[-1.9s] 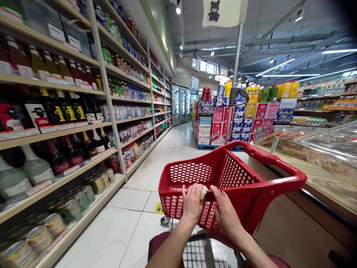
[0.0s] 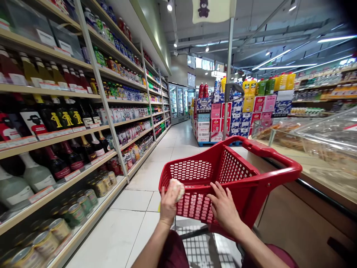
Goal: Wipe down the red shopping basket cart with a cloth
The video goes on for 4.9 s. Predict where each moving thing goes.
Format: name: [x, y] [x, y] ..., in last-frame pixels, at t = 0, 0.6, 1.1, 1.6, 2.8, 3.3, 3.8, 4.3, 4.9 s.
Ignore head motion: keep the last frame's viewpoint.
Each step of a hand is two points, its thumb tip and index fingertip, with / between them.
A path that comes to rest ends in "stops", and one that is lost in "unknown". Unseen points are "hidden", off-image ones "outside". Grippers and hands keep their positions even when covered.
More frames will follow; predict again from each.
red shopping cart: [219, 186] [216, 184] [219, 184] [216, 185] [211, 181] [213, 181] [211, 177] [210, 172] [217, 171]
white cloth: [177, 188] [164, 187] [186, 187] [199, 190] [186, 183] [218, 178] [252, 162] [266, 153] [225, 169]
left hand: [170, 196]/[177, 187] [168, 193]/[173, 183] [180, 194]/[188, 185] [189, 198]/[197, 190] [178, 197]/[181, 183] [184, 195]/[187, 183] [191, 196]/[193, 180] [194, 191]/[193, 178] [196, 195]/[200, 179]
right hand: [215, 201]/[208, 196] [215, 199]/[207, 191] [215, 200]/[208, 192] [216, 200]/[207, 193] [186, 190]/[182, 184] [231, 182]/[221, 180] [265, 170]/[254, 165] [263, 164]/[255, 158] [234, 179]/[226, 175]

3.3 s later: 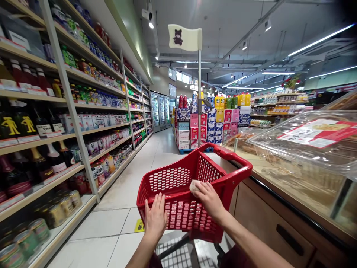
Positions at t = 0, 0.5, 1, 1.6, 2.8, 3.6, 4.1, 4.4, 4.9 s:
red shopping cart: [191, 191] [189, 186] [188, 181] [195, 179] [192, 177] [184, 174] stops
white cloth: [195, 187] [222, 168] [232, 160] [201, 177] [159, 200] [182, 200] [180, 192] [174, 201] [181, 185]
left hand: [163, 209]/[166, 195] [170, 209]/[172, 192] [173, 203]/[172, 189] [175, 207]/[179, 189] [148, 211]/[154, 195] [168, 183]/[171, 188] [173, 191]/[170, 186] [178, 199]/[178, 198] [168, 193]/[172, 182]
right hand: [206, 190]/[198, 189] [232, 175]/[224, 171] [231, 170]/[225, 165] [209, 186]/[202, 183] [164, 206]/[160, 205] [183, 198]/[179, 200] [185, 192]/[180, 188] [179, 212]/[175, 196] [184, 194]/[177, 191]

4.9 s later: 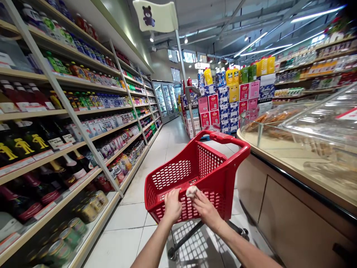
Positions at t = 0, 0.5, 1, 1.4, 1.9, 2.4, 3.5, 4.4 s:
red shopping cart: [195, 179] [196, 178] [197, 181] [194, 185] [194, 186] [192, 186] [191, 186] [184, 188]
white cloth: [191, 192] [190, 195] [196, 189] [205, 182] [218, 204] [240, 171] [244, 159] [232, 165]
left hand: [178, 202]/[181, 188] [177, 204]/[181, 192] [173, 206]/[179, 194] [175, 205]/[180, 185] [192, 203]/[195, 186] [201, 198]/[203, 182] [200, 198]/[204, 182] [203, 202]/[204, 181]
right hand: [196, 203]/[187, 200] [194, 199]/[188, 197] [199, 203]/[194, 197] [208, 203]/[202, 196] [221, 202]/[213, 198] [247, 183]/[239, 175] [249, 173]/[239, 164] [238, 169]/[228, 165]

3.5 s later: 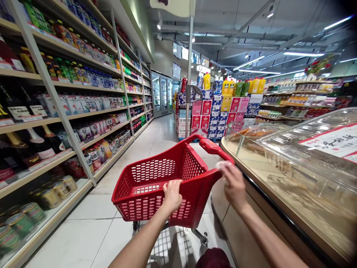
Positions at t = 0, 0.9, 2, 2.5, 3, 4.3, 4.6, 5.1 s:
red shopping cart: [170, 185] [163, 186] [169, 180] [177, 178] [185, 183] [186, 180] [187, 185] [182, 184]
white cloth: [223, 166] [211, 170] [183, 176] [169, 189] [191, 194] [189, 213] [182, 236] [189, 220]
left hand: [177, 197]/[183, 182] [179, 201]/[183, 181] [163, 210]/[164, 187] [159, 221]/[159, 197] [174, 238]/[173, 209] [174, 219]/[181, 209] [170, 223]/[183, 214] [173, 225]/[183, 212]
right hand: [224, 179]/[218, 170] [216, 174]/[208, 170] [185, 176]/[180, 175] [173, 191]/[168, 192] [193, 203]/[185, 196] [195, 226]/[189, 216] [186, 241]/[178, 234] [192, 236]/[187, 230]

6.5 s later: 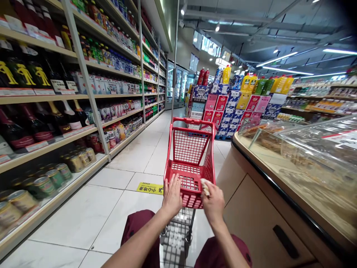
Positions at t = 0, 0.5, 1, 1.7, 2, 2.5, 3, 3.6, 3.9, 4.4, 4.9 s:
red shopping cart: [190, 162] [190, 162] [193, 163] [194, 163] [195, 162] [196, 162] [196, 161] [197, 161] [195, 161] [199, 160] [199, 161]
white cloth: [205, 186] [185, 186] [182, 187] [202, 190] [218, 191] [201, 187] [197, 186] [207, 187] [220, 185] [201, 186] [183, 179]
left hand: [178, 196]/[184, 181] [171, 194]/[176, 180] [173, 197]/[181, 182] [176, 198]/[181, 182] [178, 199]/[182, 182] [181, 202]/[185, 183] [179, 202]/[187, 183] [181, 203]/[187, 183] [180, 203]/[187, 183] [194, 186]/[200, 183] [182, 185]/[190, 181]
right hand: [203, 188]/[202, 179] [192, 191]/[186, 183] [189, 193]/[184, 184] [206, 195]/[200, 184] [214, 195]/[208, 184] [207, 195]/[200, 184] [205, 193]/[198, 183] [212, 191]/[205, 182] [218, 190]/[211, 180] [212, 188]/[213, 176] [219, 192]/[222, 179]

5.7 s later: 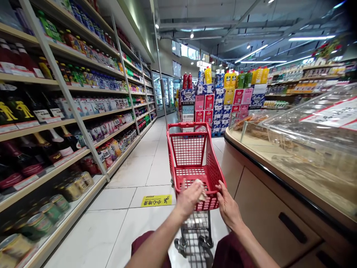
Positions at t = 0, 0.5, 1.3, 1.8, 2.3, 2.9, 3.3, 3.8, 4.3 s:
red shopping cart: [194, 166] [196, 167] [191, 171] [193, 164] [182, 176] [190, 180] stops
white cloth: [201, 191] [187, 189] [200, 181] [174, 172] [148, 162] [179, 179] [178, 178] [170, 174] [182, 176]
left hand: [198, 195]/[204, 189] [189, 192]/[196, 188] [192, 188]/[202, 185] unknown
right hand: [219, 194]/[219, 181] [219, 194]/[218, 183] [225, 196]/[217, 192] [227, 185]/[225, 187] [219, 186]/[216, 185] [222, 188]/[218, 188] [223, 187]/[219, 187] [225, 188]/[220, 185] [209, 183]/[208, 172]

